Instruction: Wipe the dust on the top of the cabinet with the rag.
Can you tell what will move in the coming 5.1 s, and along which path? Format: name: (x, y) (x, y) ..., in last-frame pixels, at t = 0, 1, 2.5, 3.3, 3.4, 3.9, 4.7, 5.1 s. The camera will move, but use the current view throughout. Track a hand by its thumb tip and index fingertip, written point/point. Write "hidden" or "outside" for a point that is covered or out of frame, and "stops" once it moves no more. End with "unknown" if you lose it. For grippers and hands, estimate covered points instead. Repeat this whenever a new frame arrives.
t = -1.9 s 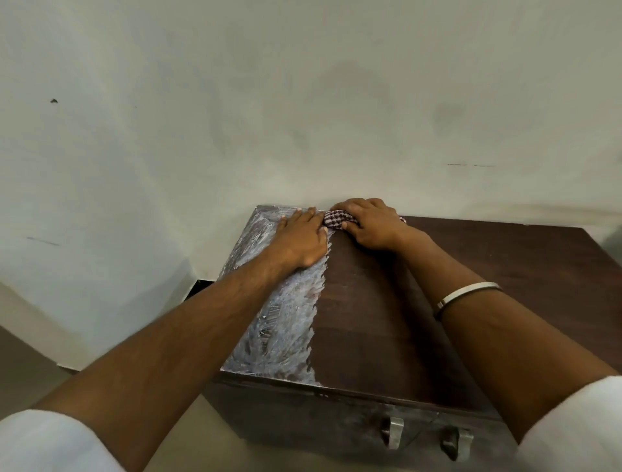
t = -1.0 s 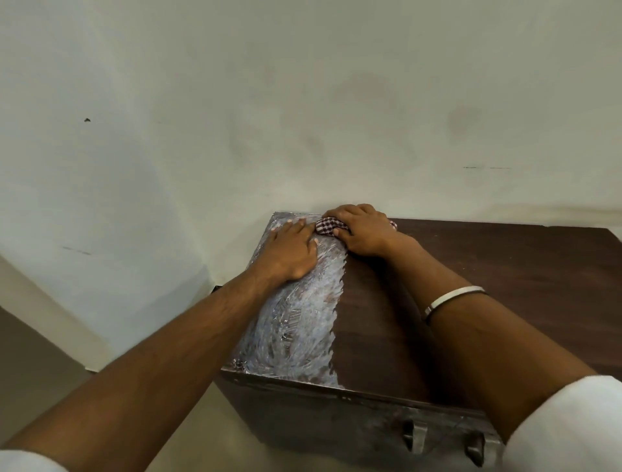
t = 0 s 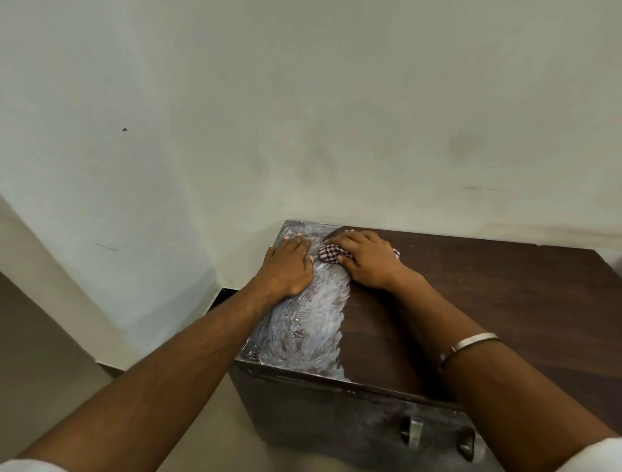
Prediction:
red and white checkered rag: (342, 253) (343, 275) (328, 311) (327, 325) (326, 338) (332, 363) (301, 364) (288, 358)
left hand: (311, 255)/(308, 235) (305, 276)/(302, 252) (292, 296)/(291, 268) (290, 307)/(290, 278) (290, 308)/(289, 279) (287, 313)/(287, 283) (266, 316)/(269, 288) (257, 311)/(265, 295)
right hand: (337, 253)/(328, 235) (337, 278)/(326, 259) (319, 315)/(308, 292) (320, 331)/(306, 305) (319, 346)/(304, 317) (325, 370)/(308, 339) (294, 372)/(279, 340) (280, 365)/(266, 333)

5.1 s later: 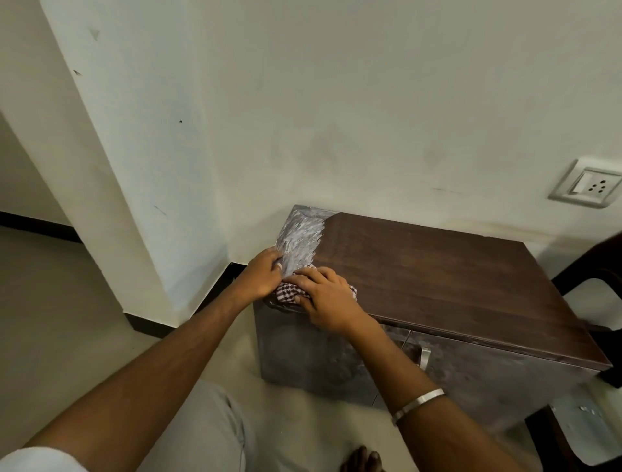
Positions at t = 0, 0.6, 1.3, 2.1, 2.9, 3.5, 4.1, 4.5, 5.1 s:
red and white checkered rag: (300, 291) (296, 291) (288, 279) (300, 259) (305, 245) (309, 247) (309, 235) stops
left hand: (278, 262)/(282, 253) (271, 256)/(280, 251) (272, 252)/(276, 244) (276, 245)/(276, 238) (283, 237)/(280, 233) (285, 232)/(284, 232) (287, 229)/(284, 228) (288, 225)/(287, 227) (289, 219)/(290, 226)
right hand: (296, 294)/(286, 274) (294, 291)/(283, 274) (285, 281)/(275, 263) (295, 261)/(286, 245) (301, 246)/(294, 231) (306, 247)/(298, 232) (305, 235)/(298, 222) (308, 231)/(302, 218) (303, 231)/(296, 218)

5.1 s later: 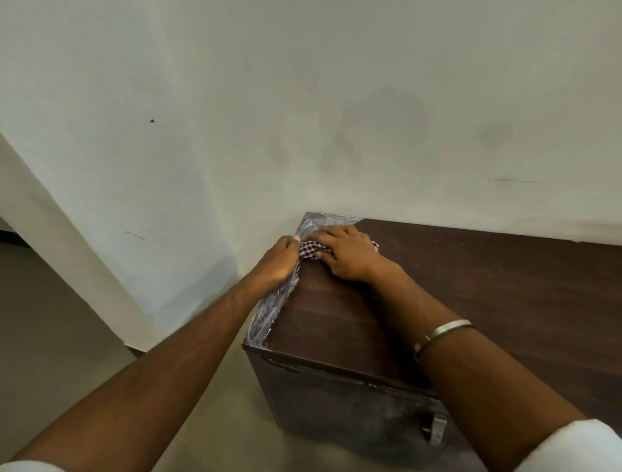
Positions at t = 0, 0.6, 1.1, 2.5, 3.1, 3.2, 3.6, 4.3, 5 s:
red and white checkered rag: (322, 249) (334, 241) (337, 229) (317, 219) (313, 223) (314, 220) (308, 228) (298, 250) (286, 266)
left hand: (296, 235)/(300, 241) (300, 228)/(300, 231) (304, 225)/(304, 229) (293, 209)/(308, 223) (279, 212)/(294, 232) (281, 211)/(297, 232) (268, 234)/(295, 252) (267, 242)/(293, 256) (252, 245)/(281, 267)
right hand: (315, 250)/(306, 232) (330, 241)/(321, 225) (334, 229)/(326, 214) (312, 220)/(306, 205) (309, 224)/(302, 209) (309, 222)/(303, 207) (303, 230)/(296, 214) (293, 251)/(283, 234) (279, 267)/(270, 247)

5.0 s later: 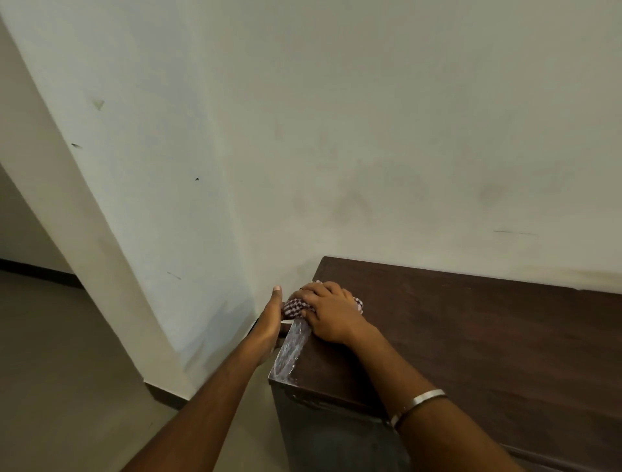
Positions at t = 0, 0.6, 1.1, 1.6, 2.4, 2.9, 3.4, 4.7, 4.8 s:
red and white checkered rag: (307, 307) (307, 327) (300, 337) (287, 350) (295, 357) (288, 357) (316, 283) (557, 301) (503, 298)
left hand: (276, 286)/(301, 307) (276, 288)/(303, 315) (275, 289)/(298, 317) (274, 292)/(295, 320) (273, 294)/(295, 323) (271, 293)/(296, 324) (279, 280)/(302, 305) (341, 292)/(332, 273) (342, 293)/(332, 275)
right hand: (301, 307)/(293, 288) (302, 328)/(292, 305) (294, 339)/(284, 316) (281, 357)/(272, 329) (288, 365)/(276, 339) (277, 368)/(269, 336) (308, 286)/(305, 270) (545, 300)/(552, 283) (496, 298)/(499, 280)

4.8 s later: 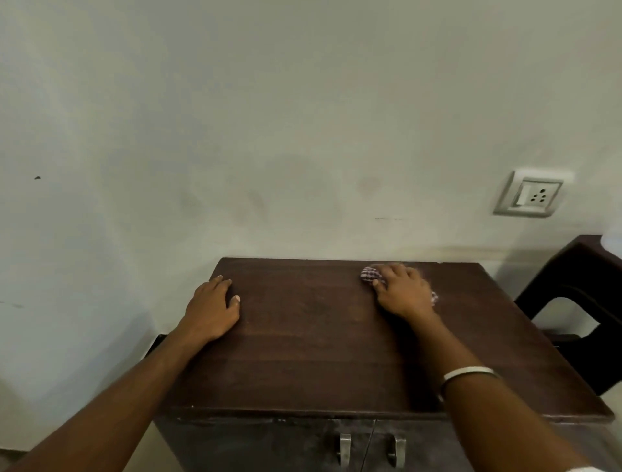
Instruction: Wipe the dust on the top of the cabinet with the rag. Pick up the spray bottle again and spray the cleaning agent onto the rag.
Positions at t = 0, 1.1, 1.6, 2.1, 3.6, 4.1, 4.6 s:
red and white checkered rag: (384, 278) (539, 355) (573, 343) (611, 339) (554, 293) (518, 237) (481, 214)
clear spray bottle with blue nozzle: hidden outside outside outside outside outside (583, 386)
left hand: (238, 295)/(229, 277) (317, 318)/(310, 297) (559, 334)/(514, 317) outside/(606, 299) (553, 291)/(539, 266) (518, 236)/(510, 216) (481, 209)/(482, 194)
right hand: (377, 279)/(380, 262) (520, 357)/(519, 329) (609, 312)/(589, 308) outside/(613, 296) outside outside (556, 259)/(576, 282)

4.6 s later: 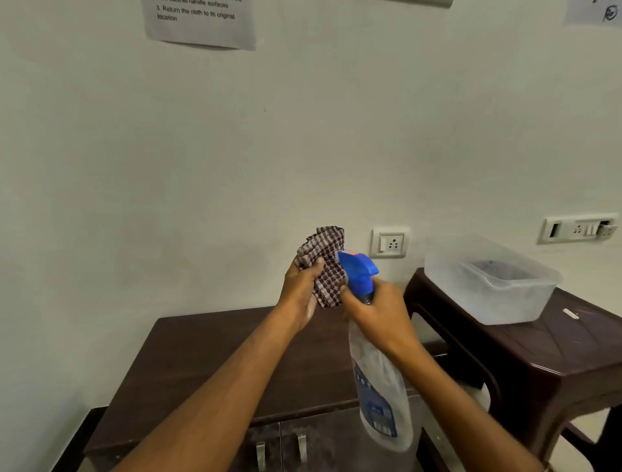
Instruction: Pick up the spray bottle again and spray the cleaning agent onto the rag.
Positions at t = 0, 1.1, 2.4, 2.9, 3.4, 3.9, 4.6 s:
red and white checkered rag: (325, 265) (321, 271) (366, 248) (406, 230) (403, 239) (400, 249) (394, 260)
clear spray bottle with blue nozzle: (374, 358) (373, 370) (432, 299) (473, 216) (513, 189) (510, 192) (497, 245)
left hand: (323, 262)/(325, 253) (316, 267)/(320, 257) (358, 244)/(355, 233) (400, 225)/(397, 211) (397, 234)/(395, 221) (395, 244)/(393, 233) (390, 255)/(389, 243)
right hand: (341, 288)/(348, 299) (346, 297)/(350, 309) (405, 232)/(402, 228) (461, 151)/(460, 151) (506, 128)/(510, 128) (504, 131)/(512, 134) (481, 195)/(494, 194)

